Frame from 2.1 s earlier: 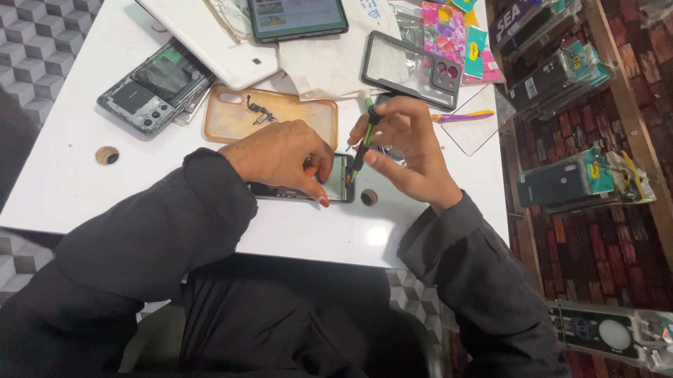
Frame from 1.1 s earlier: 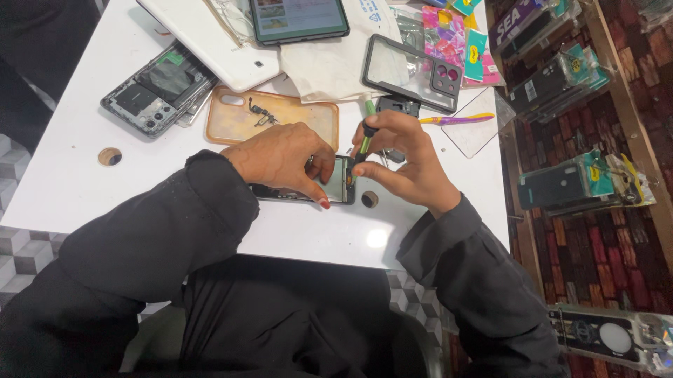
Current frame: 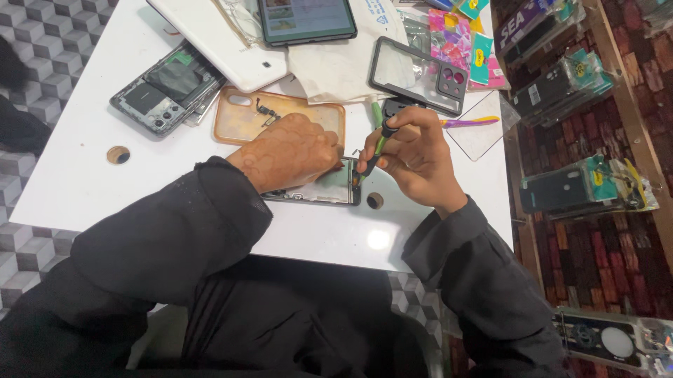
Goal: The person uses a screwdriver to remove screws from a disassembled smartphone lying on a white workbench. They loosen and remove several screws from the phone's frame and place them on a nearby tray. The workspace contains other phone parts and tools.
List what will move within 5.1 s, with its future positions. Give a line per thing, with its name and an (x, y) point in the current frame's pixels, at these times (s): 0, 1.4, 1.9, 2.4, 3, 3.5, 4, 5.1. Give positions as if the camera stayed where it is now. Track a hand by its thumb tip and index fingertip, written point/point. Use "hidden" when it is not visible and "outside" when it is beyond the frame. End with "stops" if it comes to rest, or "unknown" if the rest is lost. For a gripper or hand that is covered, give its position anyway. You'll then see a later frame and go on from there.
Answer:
left hand: (333, 165)/(323, 159) (342, 178)/(348, 173) (333, 187)/(348, 185) (334, 187)/(349, 186) (335, 190)/(350, 186) (334, 189)/(351, 186) (335, 189)/(350, 187) (350, 206)/(350, 190)
right hand: (379, 161)/(392, 124) (381, 157)/(404, 121) (376, 161)/(395, 124) (376, 162)/(393, 127) (377, 164)/(392, 130) (377, 162)/(396, 127) (376, 162)/(394, 128) (369, 173)/(384, 138)

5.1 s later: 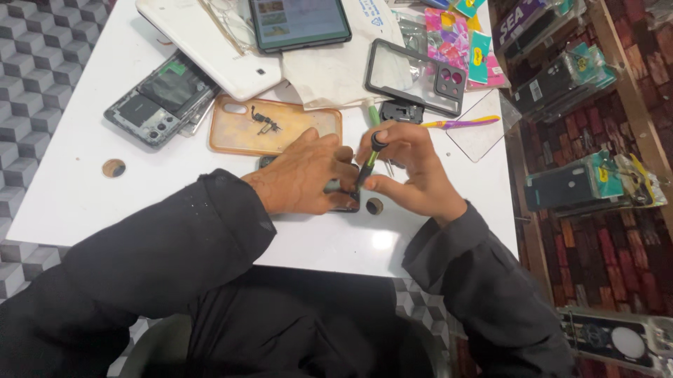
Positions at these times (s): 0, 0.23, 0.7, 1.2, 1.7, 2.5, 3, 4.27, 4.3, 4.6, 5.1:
green and black screwdriver: (369, 163) (380, 162) (386, 161) (388, 161) (389, 164) (384, 165) (386, 165) (384, 170) (384, 170) (395, 166) (393, 165)
left hand: (351, 210)/(351, 194) (351, 211)/(347, 194) (351, 213)/(345, 198) (355, 212)/(351, 197) (356, 215)/(352, 201) (329, 241)/(350, 213) (338, 223)/(352, 212) stops
right hand: (369, 177)/(382, 141) (382, 170)/(398, 139) (383, 170)/(409, 140) (385, 171)/(410, 139) (386, 171)/(411, 141) (388, 178)/(407, 145) (384, 180)/(407, 142) (382, 188)/(403, 149) (383, 184)/(403, 146) (392, 174)/(417, 141) (389, 173)/(413, 143)

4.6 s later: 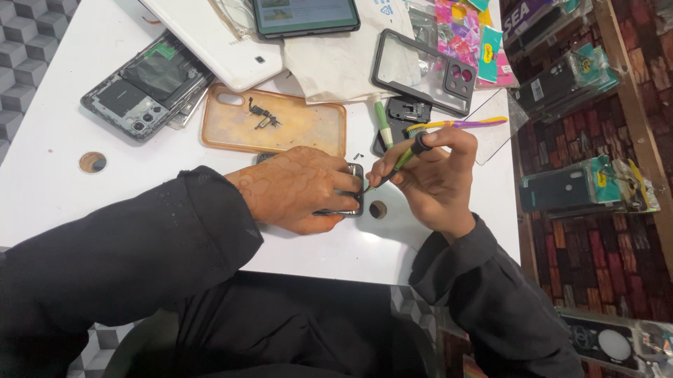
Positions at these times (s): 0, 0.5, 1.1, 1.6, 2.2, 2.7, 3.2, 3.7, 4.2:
green and black screwdriver: (397, 165) (396, 165) (395, 166) (394, 168) (382, 168) (388, 165) (391, 165) (403, 154) (403, 156)
left hand: (337, 221)/(346, 212) (338, 222)/(349, 212) (339, 222)/(349, 212) (339, 222)/(349, 212) (336, 220)/(348, 210) (337, 220)/(348, 209) (337, 220)/(349, 208) (336, 227)/(357, 198) (349, 223)/(358, 194)
right hand: (393, 173)/(423, 140) (390, 172)/(419, 143) (388, 174)/(418, 143) (387, 176)/(416, 143) (380, 179)/(410, 141) (388, 177)/(409, 143) (385, 175)/(412, 143) (399, 163)/(435, 133) (398, 161)/(426, 141)

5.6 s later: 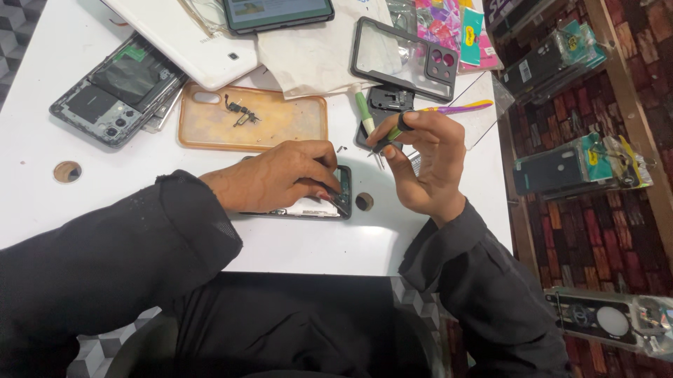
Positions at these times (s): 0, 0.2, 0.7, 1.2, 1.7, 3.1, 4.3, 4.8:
green and black screwdriver: (389, 138) (389, 136) (389, 132) (388, 128) (385, 130) (380, 126) (356, 136) (329, 135)
small black phone component strip: (336, 203) (337, 202) (297, 103) (299, 112) (302, 114) (351, 122) (350, 150) (350, 150)
left hand: (326, 198)/(337, 193) (327, 198)/(339, 194) (269, 109)/(288, 95) (275, 116)/(297, 103) (275, 123)/(295, 115) (333, 163)/(327, 129) (286, 225)/(280, 199) (282, 226)/(276, 202)
right hand: (386, 144)/(410, 115) (385, 143)/(409, 114) (387, 140)/(410, 111) (385, 137)/(408, 104) (386, 138)/(403, 106) (360, 130)/(371, 105) (368, 105)/(372, 96) (316, 157)/(348, 98)

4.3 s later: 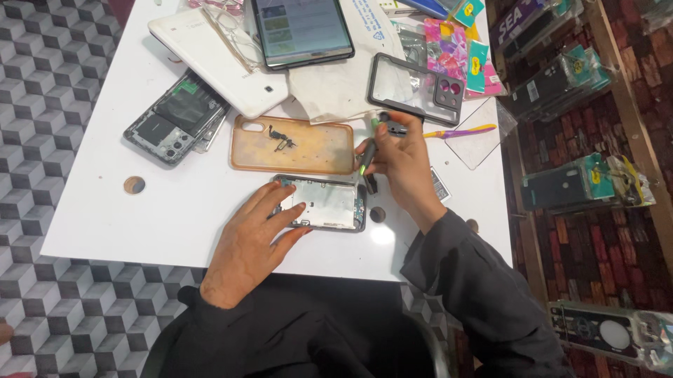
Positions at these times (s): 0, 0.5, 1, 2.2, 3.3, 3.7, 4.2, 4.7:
green and black screwdriver: (370, 152) (346, 152) (335, 165) (323, 195) (332, 171) stops
left hand: (305, 233)/(300, 209) (301, 234)/(296, 211) (302, 233)/(297, 214) (302, 232)/(297, 216) (298, 228)/(297, 211) (285, 207)/(295, 209) (285, 212)/(290, 204) (276, 151)/(293, 141)
right hand: (381, 125)/(385, 115) (333, 171)/(363, 119) (326, 180)/(353, 130) (325, 209)/(335, 178) (340, 182)/(345, 147) stops

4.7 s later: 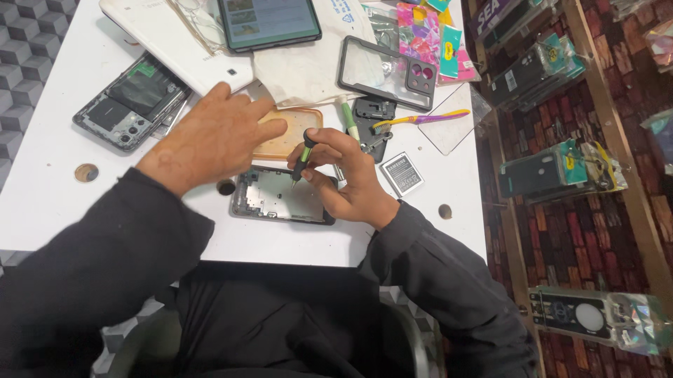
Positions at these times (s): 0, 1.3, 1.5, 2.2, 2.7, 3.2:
green and black screwdriver: (303, 158) (306, 180) (306, 184) (300, 187) (298, 191) (297, 198)
left hand: (250, 141)/(267, 131) (270, 204)/(269, 179) (267, 204)/(269, 181) (269, 202)/(273, 179) (266, 208)/(269, 181) (268, 209)/(272, 182)
right hand: (311, 170)/(313, 131) (300, 203)/(317, 162) (301, 206)/(316, 165) (299, 212)/(308, 168) (295, 213)/(307, 172) (304, 207)/(302, 182)

